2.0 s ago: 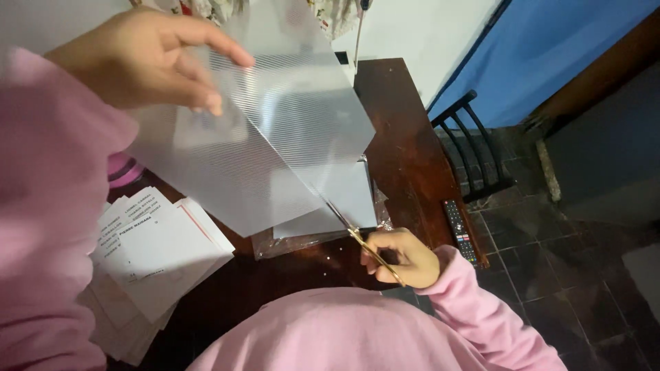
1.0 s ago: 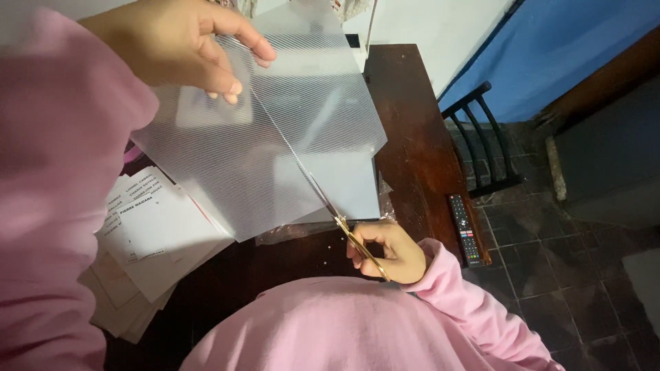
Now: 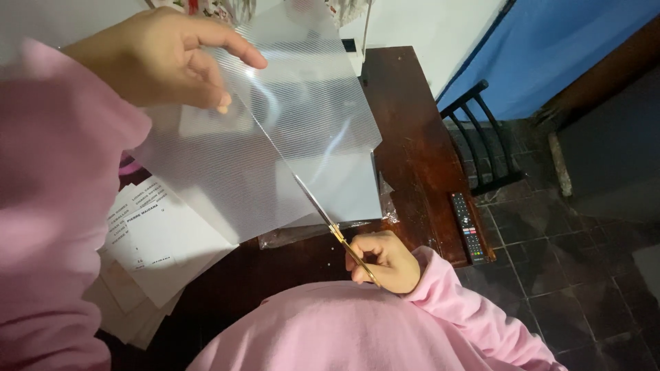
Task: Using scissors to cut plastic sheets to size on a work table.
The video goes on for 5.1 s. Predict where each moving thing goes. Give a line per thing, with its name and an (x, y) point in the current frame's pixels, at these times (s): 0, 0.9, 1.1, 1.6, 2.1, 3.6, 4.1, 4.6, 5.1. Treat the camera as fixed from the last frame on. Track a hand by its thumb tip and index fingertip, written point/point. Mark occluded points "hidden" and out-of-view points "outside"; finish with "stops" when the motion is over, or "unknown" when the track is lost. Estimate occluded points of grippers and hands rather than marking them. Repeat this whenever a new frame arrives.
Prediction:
gold-handled scissors: (334, 229) (330, 229) (331, 229) (333, 228) (330, 227) (332, 220) (333, 217) (334, 210) (336, 218)
translucent ribbed plastic sheet: (315, 111) (310, 103) (323, 121) (330, 130) (326, 126) (362, 155) (361, 154) (372, 166) (366, 151)
translucent ribbed plastic sheet: (222, 165) (226, 168) (238, 182) (245, 193) (247, 197) (269, 236) (270, 236) (271, 244) (274, 230)
left hand: (225, 109)/(252, 68) (228, 116)/(248, 74) (241, 130)/(271, 93) (253, 134)/(287, 97) (251, 133)/(288, 99) (291, 171)/(327, 144) (298, 175)/(333, 149) (304, 186)/(341, 160) (290, 166)/(327, 136)
right hand: (351, 275)/(357, 271) (345, 272)/(362, 271) (344, 274)/(357, 271) (343, 270)/(359, 269) (341, 270)/(359, 269) (337, 265)/(355, 264) (338, 262)/(355, 260) (338, 255)/(349, 256) (345, 258)/(359, 261)

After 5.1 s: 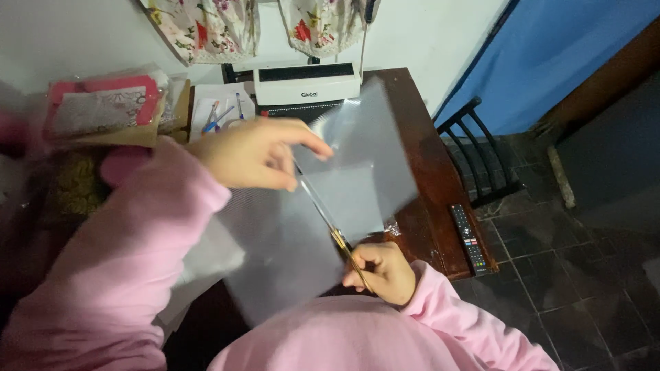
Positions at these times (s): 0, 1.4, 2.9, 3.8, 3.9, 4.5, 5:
gold-handled scissors: (336, 235) (468, 163) (409, 119) (385, 169) (388, 168) (353, 247) (356, 249)
translucent ribbed plastic sheet: (361, 170) (377, 139) (289, 188) (300, 200) (300, 200) (244, 166) (240, 163)
translucent ribbed plastic sheet: (276, 247) (302, 214) hidden hidden hidden hidden (326, 217)
left hand: (290, 186)/(324, 157) (260, 189)/(259, 176) (281, 206)/(253, 149) (279, 213)/(234, 162) (275, 212)/(231, 162) (230, 189)/(225, 177) (230, 190)/(223, 179)
right hand: (346, 275)/(360, 276) (417, 194)/(426, 191) (370, 170)/(381, 165) (353, 208)/(368, 204) (354, 210)/(370, 206) (378, 314)/(370, 287) (376, 312)/(372, 289)

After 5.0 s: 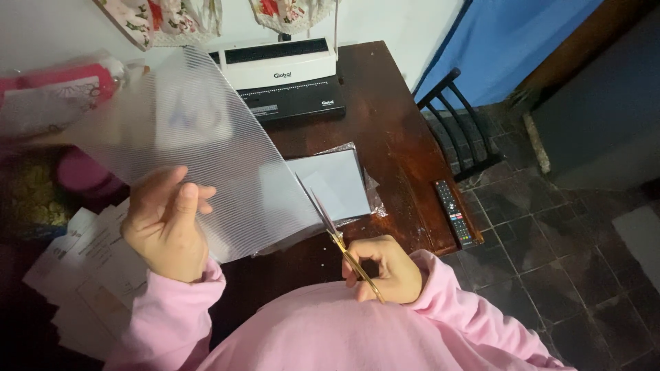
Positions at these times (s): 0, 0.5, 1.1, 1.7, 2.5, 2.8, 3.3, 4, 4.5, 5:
translucent ribbed plastic sheet: (201, 157) (197, 155) (185, 149) (194, 153) (175, 148) (175, 148) (196, 160) (223, 164) (233, 177) (239, 176)
left hand: (192, 187)/(183, 176) (190, 187)/(184, 178) (180, 188)/(174, 179) (187, 188)/(181, 181) (179, 191)/(166, 183) (180, 190)/(166, 181) (187, 190)/(175, 177) (213, 197)/(200, 181) (221, 201)/(210, 184) (233, 204)/(212, 175)
right hand: (359, 301)/(355, 276) (361, 301)/(357, 277) (358, 297)/(361, 275) (359, 299)/(361, 278) (344, 294)/(363, 279) (341, 287)/(359, 281) (341, 287)/(362, 277) (339, 282)/(354, 278) (343, 287)/(355, 277) (361, 288)/(353, 270)

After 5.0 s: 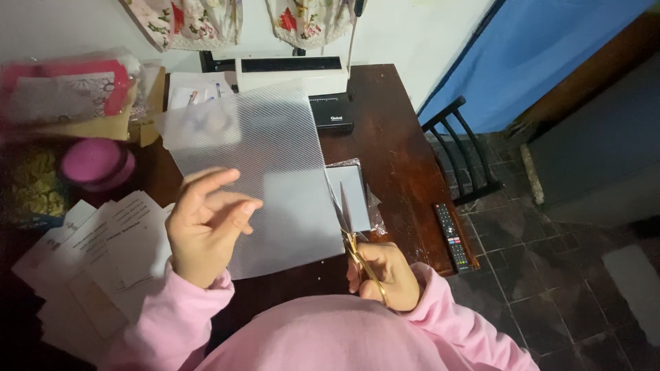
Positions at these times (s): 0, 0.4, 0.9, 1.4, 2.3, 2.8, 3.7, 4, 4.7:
gold-handled scissors: (350, 239) (352, 233) (353, 232) (349, 231) (351, 225) (356, 221) (377, 223) (427, 227) (430, 222)
translucent ribbed plastic sheet: (258, 177) (276, 184) (274, 186) (266, 184) (278, 193) (290, 204) (313, 213) (369, 214) (300, 167)
left hand: (250, 204)/(233, 174) (264, 210)/(250, 180) (266, 215)/(253, 187) (263, 217)/(244, 189) (272, 226)/(258, 196) (281, 233)/(270, 204) (300, 239)/(293, 210) (351, 231)/(352, 206) (297, 190)/(283, 161)
right hand: (368, 296)/(358, 279) (363, 288)/(352, 276) (351, 284)/(356, 278) (341, 276)/(357, 277) (340, 268)/(354, 272) (346, 267)/(357, 265) (360, 267)/(374, 269) (401, 265)/(414, 269) (420, 242)/(436, 243)

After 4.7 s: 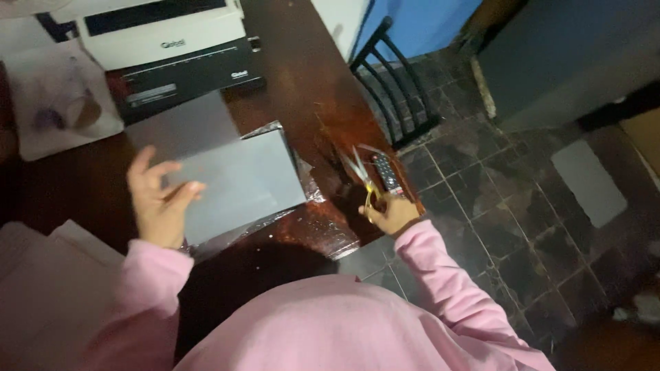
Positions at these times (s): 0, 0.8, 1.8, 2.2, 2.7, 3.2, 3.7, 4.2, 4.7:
gold-handled scissors: (368, 185) (351, 188) stops
translucent ribbed plastic sheet: (193, 160) (123, 222) (88, 232) (30, 225) (54, 180) (157, 134) (174, 148) (163, 149) (205, 147)
translucent ribbed plastic sheet: hidden (223, 205) (253, 195) (231, 184) (238, 141) (310, 83) (319, 73) (293, 30) (327, 78)
left hand: (197, 189)/(166, 158) (122, 236)/(82, 219) (85, 243)/(92, 231) (36, 241)/(29, 220) (61, 200)/(50, 196) (154, 172)/(150, 166) (170, 183)/(163, 178) (156, 182)/(152, 172) (194, 170)/(188, 161)
right hand: (361, 209)/(380, 204) (352, 212)/(361, 196) (270, 214)/(293, 176) (274, 176)/(274, 178) (285, 145)/(286, 130) (333, 54)/(335, 33) (331, 42)/(323, 31) (324, 57)/(319, 52) (347, 88)/(343, 79)

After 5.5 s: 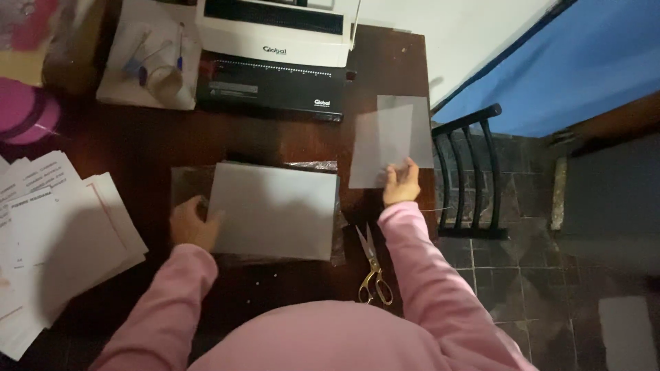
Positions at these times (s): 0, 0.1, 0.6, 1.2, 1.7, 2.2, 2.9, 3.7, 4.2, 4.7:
translucent ribbed plastic sheet: (382, 146) (371, 147) (343, 155) stops
black plastic sheet: hidden hidden hidden (308, 190) (265, 207) (149, 194) (175, 296) (142, 308) (142, 312) (142, 314)
stack of whitish plastic sheets: (273, 211) (273, 211) (273, 211) (231, 224) outside outside hidden hidden hidden hidden
left hand: (229, 214)/(215, 200) (213, 213)/(191, 203) (215, 224)/(205, 215) (190, 229)/(189, 219) (163, 193)/(163, 151) (149, 252)/(156, 235) (107, 275)/(114, 251) (68, 286)/(18, 250) (71, 289)/(30, 253) (70, 286)/(29, 251)
right hand: (391, 168)/(405, 158) (379, 165)/(398, 156) (324, 204)/(339, 195) (347, 192)/(352, 195) (388, 221)/(386, 220) (126, 283)/(119, 271) (216, 281)/(232, 235) (197, 291)/(211, 254) (191, 299)/(207, 262) (188, 305)/(205, 267)

